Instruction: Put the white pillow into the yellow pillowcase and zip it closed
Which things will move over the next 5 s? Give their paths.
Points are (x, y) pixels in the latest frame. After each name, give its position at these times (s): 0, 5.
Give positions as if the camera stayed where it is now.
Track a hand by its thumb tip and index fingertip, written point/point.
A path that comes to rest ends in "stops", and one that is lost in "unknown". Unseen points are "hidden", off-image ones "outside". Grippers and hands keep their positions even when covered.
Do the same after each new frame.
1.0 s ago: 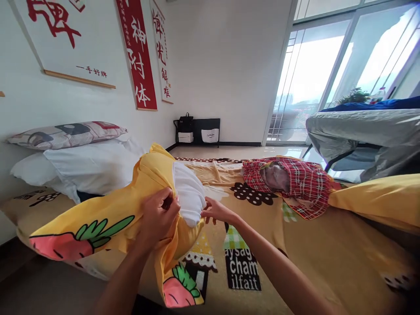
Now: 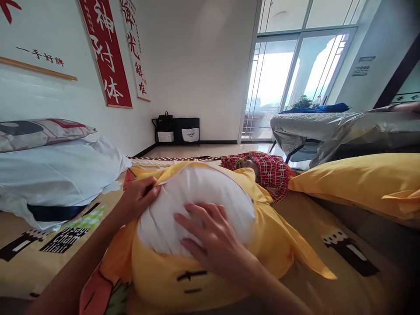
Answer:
yellow pillowcase with carrot print: (210, 267) (206, 220)
white pillow: (197, 206) (181, 204)
left hand: (155, 186)/(146, 194) (181, 226)/(189, 221)
right hand: (186, 245)/(178, 225) (245, 187)/(238, 188)

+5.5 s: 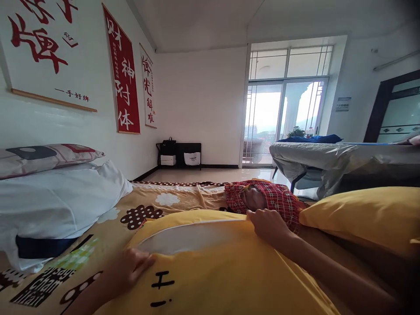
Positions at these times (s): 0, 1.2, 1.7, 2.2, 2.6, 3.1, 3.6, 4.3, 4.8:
yellow pillowcase with carrot print: (210, 271) (196, 268) (197, 263) (192, 245) (193, 256) (194, 255) (194, 256) (192, 256) (199, 191)
white pillow: (190, 238) (197, 236) (194, 233) (188, 227) (185, 237) (184, 237) (184, 238) (184, 239) (188, 223)
left hand: (150, 256)/(138, 273) (140, 233)/(142, 232) (130, 233)/(132, 237) (127, 214)/(132, 217) (127, 234)/(132, 237) (128, 235)/(132, 239) (128, 235)/(131, 242) (128, 236)/(132, 240) (126, 206)/(132, 210)
right hand: (262, 220)/(253, 220) (256, 242)/(245, 231) (257, 238)/(251, 238) (256, 238)/(239, 221) (248, 247)/(233, 227) (249, 248)/(232, 229) (249, 249)/(232, 230) (248, 249)/(232, 230) (250, 212)/(240, 204)

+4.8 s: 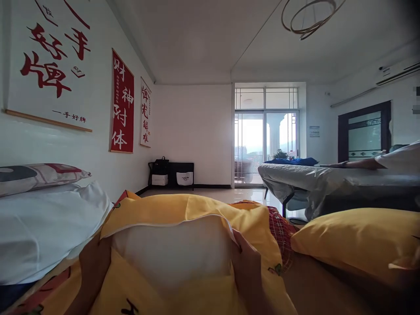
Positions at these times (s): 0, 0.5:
yellow pillowcase with carrot print: (187, 214) (189, 228)
white pillow: (174, 252) (179, 269)
left hand: (107, 234)/(113, 239) (119, 256)/(124, 247)
right hand: (237, 238)/(228, 229) (238, 256)/(231, 246)

